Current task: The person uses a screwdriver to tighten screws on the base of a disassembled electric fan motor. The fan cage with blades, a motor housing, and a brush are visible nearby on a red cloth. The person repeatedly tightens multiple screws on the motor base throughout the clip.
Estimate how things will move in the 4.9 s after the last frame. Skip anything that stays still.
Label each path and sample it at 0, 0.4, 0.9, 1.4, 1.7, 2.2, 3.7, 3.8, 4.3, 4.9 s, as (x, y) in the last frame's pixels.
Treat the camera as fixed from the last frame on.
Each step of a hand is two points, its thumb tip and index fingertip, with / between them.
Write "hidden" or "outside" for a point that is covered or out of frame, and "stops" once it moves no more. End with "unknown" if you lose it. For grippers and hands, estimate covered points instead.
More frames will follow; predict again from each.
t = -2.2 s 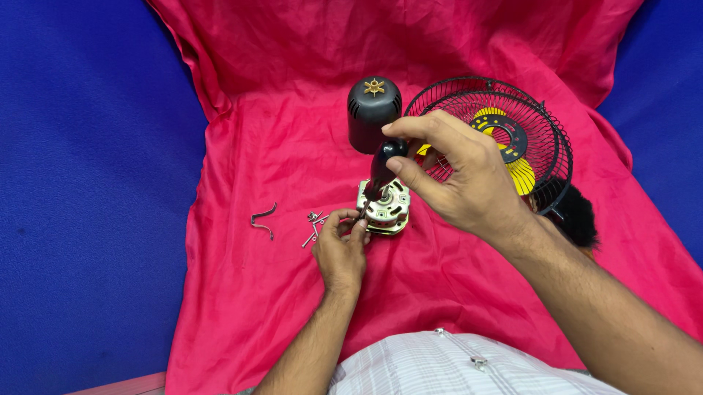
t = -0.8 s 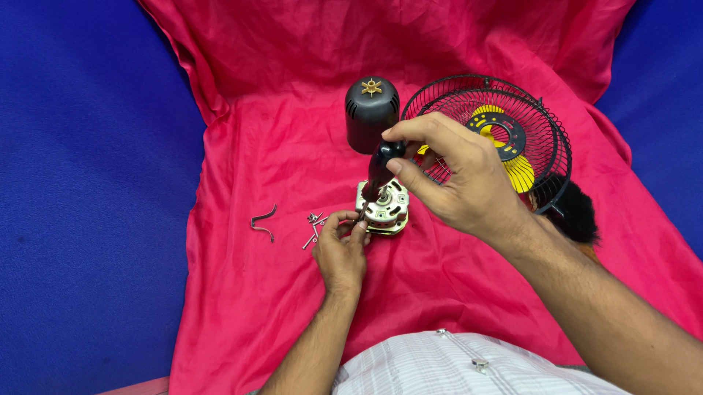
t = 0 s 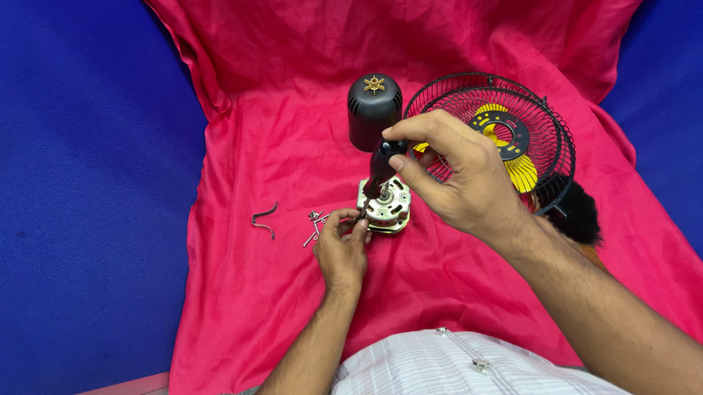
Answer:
right hand: (396, 162)/(392, 137) (403, 160)/(390, 137) (393, 168)/(393, 135) (406, 166)/(396, 138) (397, 170)/(402, 140) (390, 188)/(391, 159) (386, 165)/(394, 136) (384, 167)/(393, 138) (392, 162)/(391, 131) (377, 163)/(392, 128)

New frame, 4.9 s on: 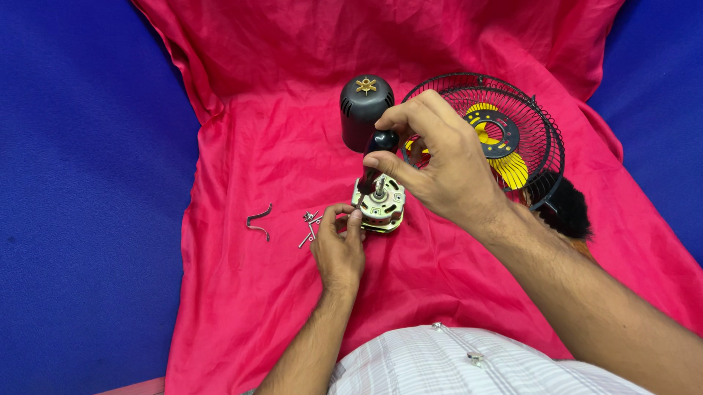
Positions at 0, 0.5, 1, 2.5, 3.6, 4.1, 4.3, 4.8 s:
black-handled screwdriver: (376, 159) (379, 159) (378, 157) (359, 158) (370, 164) (364, 166) (366, 164) (370, 161)
left hand: (358, 212)/(353, 213) (365, 208)/(352, 208) (363, 208)/(355, 208) (357, 207)/(355, 204) (363, 209)/(355, 208) (360, 207)/(356, 204) (361, 207)/(356, 203) (363, 208)/(356, 198)
right hand: (369, 161)/(383, 127) (359, 161)/(389, 127) (385, 161)/(380, 123) (377, 157)/(361, 118) (353, 178)/(377, 137) (368, 169)/(349, 140) (365, 172)/(360, 138) (351, 175)/(378, 137)

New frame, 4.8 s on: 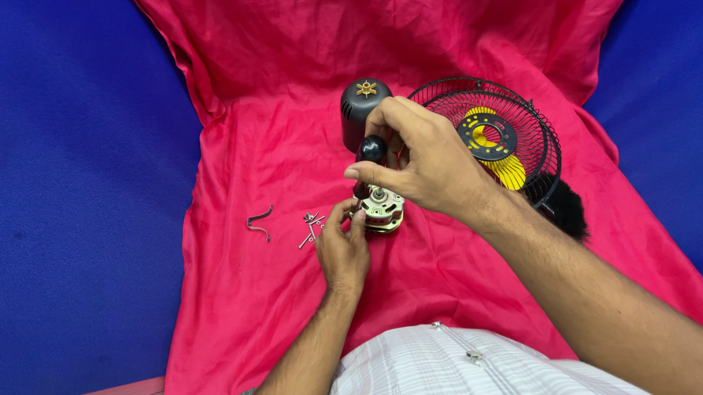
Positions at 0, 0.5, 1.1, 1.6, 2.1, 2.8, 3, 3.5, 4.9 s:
right hand: (349, 176)/(376, 138) (342, 170)/(351, 137) (359, 168)/(356, 140) (357, 165)/(356, 136) (370, 159)/(348, 116) (378, 146)/(357, 111) (380, 152)/(367, 120) (374, 157)/(366, 120) (379, 164)/(378, 132)

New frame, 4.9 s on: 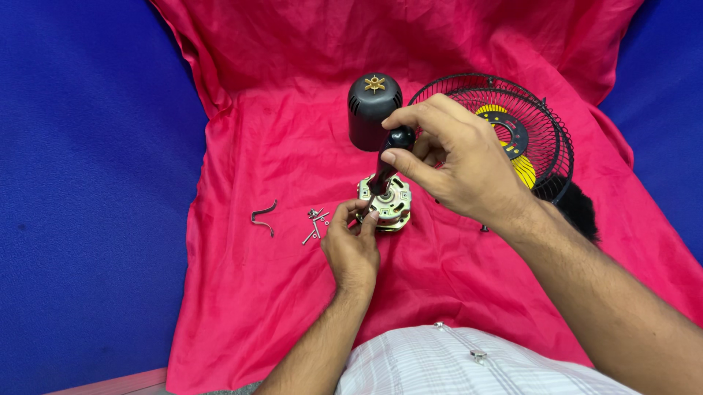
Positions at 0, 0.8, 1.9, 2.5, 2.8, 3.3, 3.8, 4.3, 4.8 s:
black-handled screwdriver: (390, 158) (392, 161) (396, 161) (397, 165) (395, 163) (402, 165) stops
right hand: (389, 158)/(390, 125) (398, 158)/(394, 128) (395, 165)/(397, 133) (391, 174)/(395, 137) (407, 164)/(393, 135) (390, 177)/(408, 138) (409, 169)/(403, 136) (394, 181)/(420, 142) (405, 172)/(401, 139)

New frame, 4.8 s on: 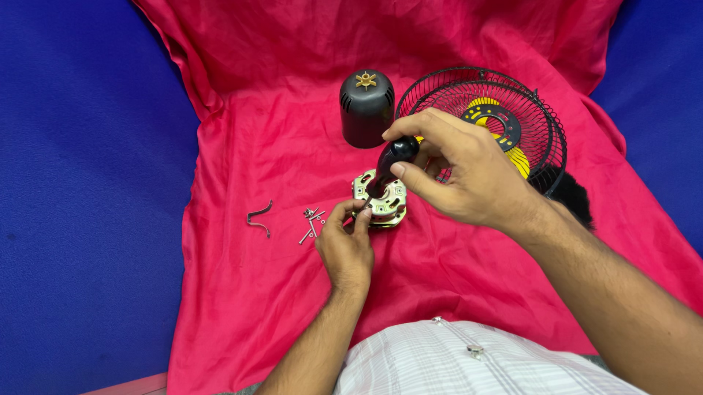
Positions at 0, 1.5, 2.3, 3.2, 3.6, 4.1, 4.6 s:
right hand: (397, 170)/(392, 137) (394, 159)/(383, 125) (377, 170)/(401, 130) (384, 173)/(397, 136) (369, 181)/(407, 141) (391, 177)/(388, 138) (379, 183)/(410, 138)

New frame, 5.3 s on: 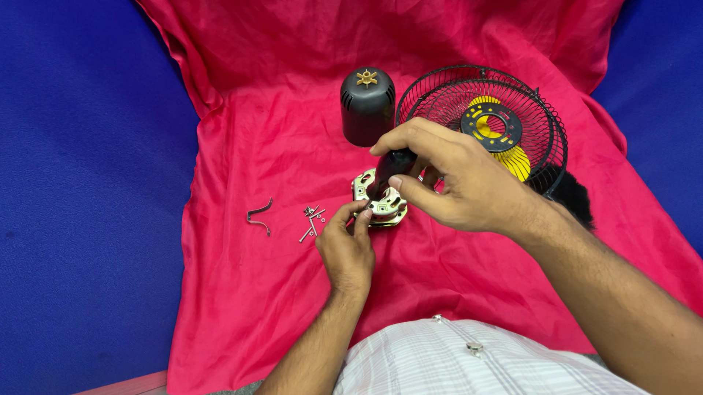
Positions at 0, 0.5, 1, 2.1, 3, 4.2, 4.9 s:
black-handled screwdriver: (390, 171) (395, 167) (397, 174) (386, 170) (385, 164) (380, 154) (381, 156)
right hand: (395, 185)/(380, 151) (379, 188)/(392, 140) (387, 193)/(382, 143) (384, 183)/(365, 137) (376, 172)/(367, 130) (370, 168)/(374, 122) (365, 170)/(383, 129)

